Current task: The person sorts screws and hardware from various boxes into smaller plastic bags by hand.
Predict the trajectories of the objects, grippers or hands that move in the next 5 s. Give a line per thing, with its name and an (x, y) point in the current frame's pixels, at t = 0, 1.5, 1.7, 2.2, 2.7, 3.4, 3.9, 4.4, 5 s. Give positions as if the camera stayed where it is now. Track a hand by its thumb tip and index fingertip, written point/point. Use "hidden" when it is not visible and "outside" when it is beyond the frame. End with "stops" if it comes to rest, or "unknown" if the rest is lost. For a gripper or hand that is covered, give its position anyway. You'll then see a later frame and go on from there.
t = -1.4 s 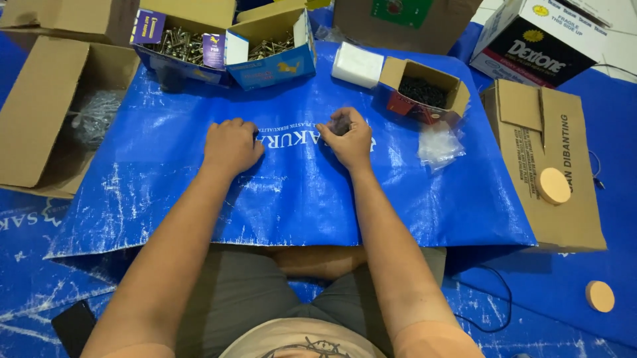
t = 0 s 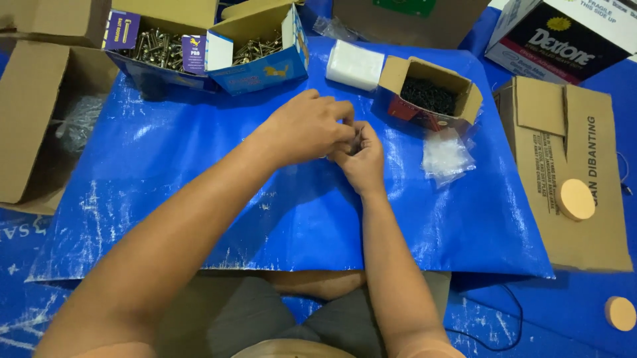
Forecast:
small clear plastic bag of black screws: (354, 145) (399, 150) (400, 150) (400, 149) (398, 147) stops
left hand: (343, 137)/(342, 134) (401, 109)/(416, 113) (401, 107)/(414, 113) (399, 109)/(415, 115) (396, 110)/(412, 116) (397, 107)/(411, 115) (397, 108)/(409, 115) (403, 107)/(415, 111) (409, 114)/(410, 117)
right hand: (331, 149)/(342, 135) (379, 142)/(399, 136) (380, 140)/(399, 136) (381, 140)/(398, 136) (378, 141)/(395, 135) (377, 139)/(393, 132) (375, 139)/(391, 132) stops

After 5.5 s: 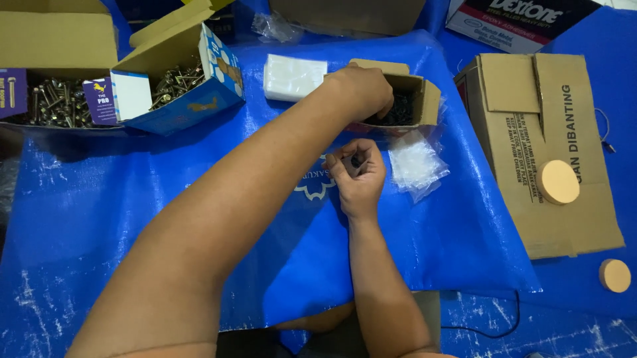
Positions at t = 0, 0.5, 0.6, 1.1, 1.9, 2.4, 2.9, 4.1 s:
small clear plastic bag of black screws: (354, 162) (356, 160) (354, 161) (355, 160) (357, 160) (347, 157) (314, 157) (309, 161)
small bunch of black screws: hidden hidden hidden hidden (374, 92) (277, 163) (266, 175) (275, 180)
left hand: (376, 114)/(380, 114) (366, 110)/(378, 115) (368, 114)/(377, 116) (366, 116)/(378, 119) (366, 91)/(386, 85) (272, 171)/(280, 163) (265, 184)/(271, 168) (270, 165)/(272, 147)
right hand: (328, 158)/(344, 151) (328, 155)/(344, 149) (327, 156)/(343, 149) (328, 156)/(344, 150) (334, 156)/(348, 148) (323, 149)/(336, 144) (292, 153)/(301, 146) (283, 163)/(294, 155)

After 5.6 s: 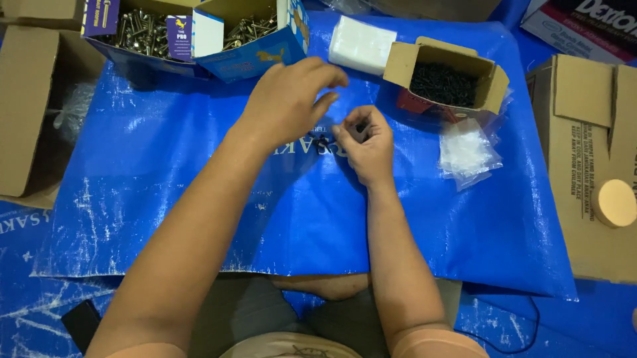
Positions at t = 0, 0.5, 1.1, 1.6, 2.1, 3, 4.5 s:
single black screw: hidden hidden hidden (307, 154) (331, 187) stops
left hand: (332, 94)/(341, 84) (319, 149)/(316, 141) (306, 150)/(310, 139) (312, 135)/(319, 127) (373, 109)/(378, 97) (312, 142)/(309, 136) (358, 116)/(370, 114)
right hand: (335, 130)/(347, 121) (346, 122)/(358, 119) (344, 121)/(355, 119) (343, 121)/(353, 120) (344, 123)/(349, 118) (341, 121)/(353, 120) (339, 126)/(351, 108)

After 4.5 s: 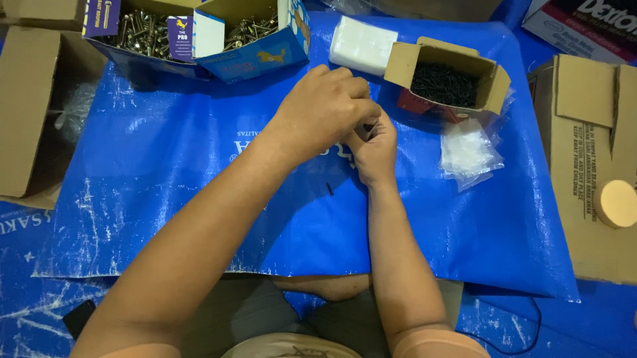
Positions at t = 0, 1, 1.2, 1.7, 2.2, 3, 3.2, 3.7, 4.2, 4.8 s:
left hand: (357, 116)/(368, 115) (345, 100)/(356, 93) (331, 128)/(337, 114) (338, 136)/(348, 123) (348, 129)/(349, 130) (353, 113)/(354, 107) (364, 117)/(360, 110) (365, 111)/(369, 103) (314, 141)/(311, 136) (365, 114)/(365, 112)
right hand: (337, 126)/(350, 109) (337, 127)/(350, 120) (343, 123)/(355, 110) (346, 134)/(351, 105) (350, 138)/(354, 105) (333, 130)/(345, 112) (331, 131)/(344, 115) (335, 130)/(345, 114) (348, 121)/(359, 110) (337, 127)/(348, 122)

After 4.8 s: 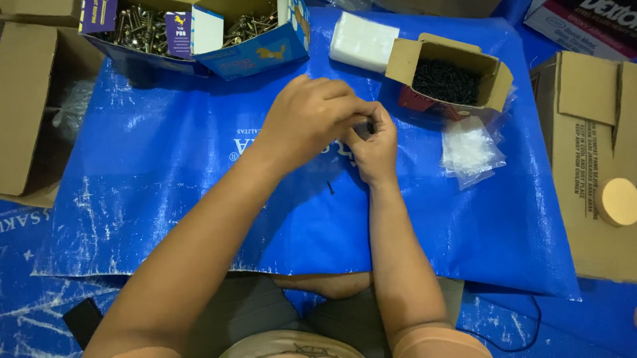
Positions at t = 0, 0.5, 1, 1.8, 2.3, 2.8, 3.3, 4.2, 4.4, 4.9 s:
small clear plastic bag of black screws: (366, 127) (366, 126) (371, 129) (374, 130) (374, 130) (372, 123) (373, 124) stops
left hand: (365, 112)/(365, 110) (346, 140)/(345, 133) (341, 176)/(333, 174) (363, 159)/(356, 151) (356, 155)/(350, 151) (364, 109)/(371, 101) (373, 102)/(371, 106) (352, 150)/(352, 129) (356, 149)/(354, 137) (363, 148)/(358, 147)
right hand: (337, 125)/(348, 120) (344, 121)/(353, 117) (366, 115)/(373, 109) (382, 112)/(389, 105) (381, 111)/(389, 105) (343, 122)/(357, 108) (339, 117)/(356, 120) (367, 109)/(381, 107) (371, 109)/(389, 102) (378, 111)/(392, 100)

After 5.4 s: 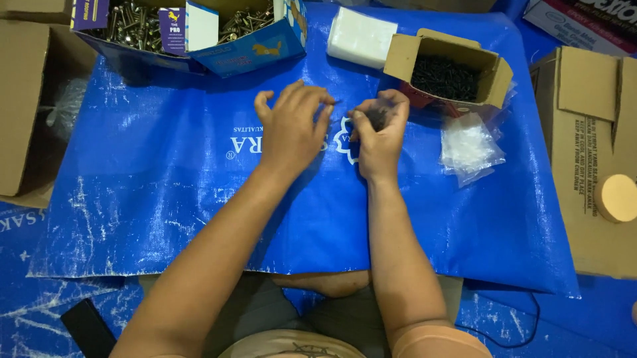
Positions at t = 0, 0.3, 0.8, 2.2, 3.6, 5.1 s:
small clear plastic bag of black screws: (374, 119) (363, 123) (361, 123) (326, 110) (283, 113) (285, 123)
left hand: (330, 107)/(331, 104) (343, 104)/(351, 97) (346, 128)/(348, 88) (337, 129)/(327, 100) (294, 121)/(281, 100) (305, 126)/(292, 109)
right hand: (357, 113)/(380, 95) (340, 121)/(362, 100) (337, 120)/(366, 94) (339, 123)/(346, 108) (470, 52)/(492, 31) (459, 85)/(443, 67)

